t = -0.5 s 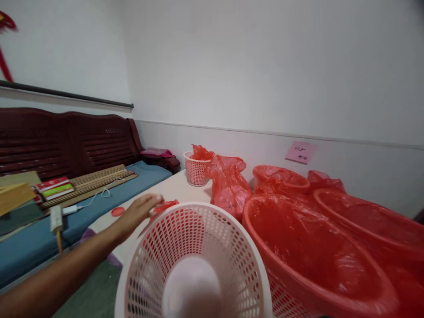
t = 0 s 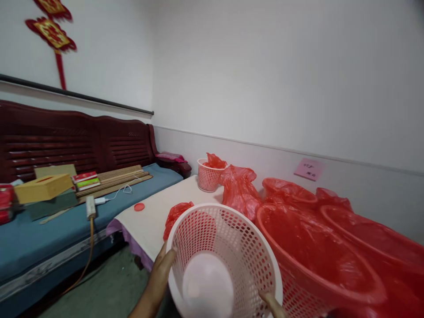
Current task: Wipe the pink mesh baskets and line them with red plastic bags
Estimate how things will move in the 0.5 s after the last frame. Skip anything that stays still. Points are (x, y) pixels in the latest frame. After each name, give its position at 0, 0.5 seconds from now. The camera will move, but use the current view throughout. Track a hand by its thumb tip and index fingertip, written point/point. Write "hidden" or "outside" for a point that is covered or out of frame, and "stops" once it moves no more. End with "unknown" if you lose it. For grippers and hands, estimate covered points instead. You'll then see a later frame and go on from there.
pale pink mesh basket: (222, 265) (215, 276)
left hand: (179, 245)/(181, 233) (173, 257)/(177, 247)

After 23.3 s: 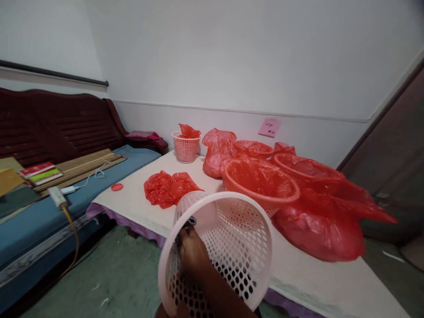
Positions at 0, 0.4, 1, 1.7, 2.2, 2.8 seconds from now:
dark blue-grey cloth: (184, 233) (197, 242) (191, 264) (197, 275) (185, 262) (187, 263)
right hand: (184, 246)/(178, 231) (202, 252)/(195, 241) (205, 298)/(196, 288) (208, 304)/(200, 282) (194, 298)/(185, 280) (189, 234)/(193, 217)

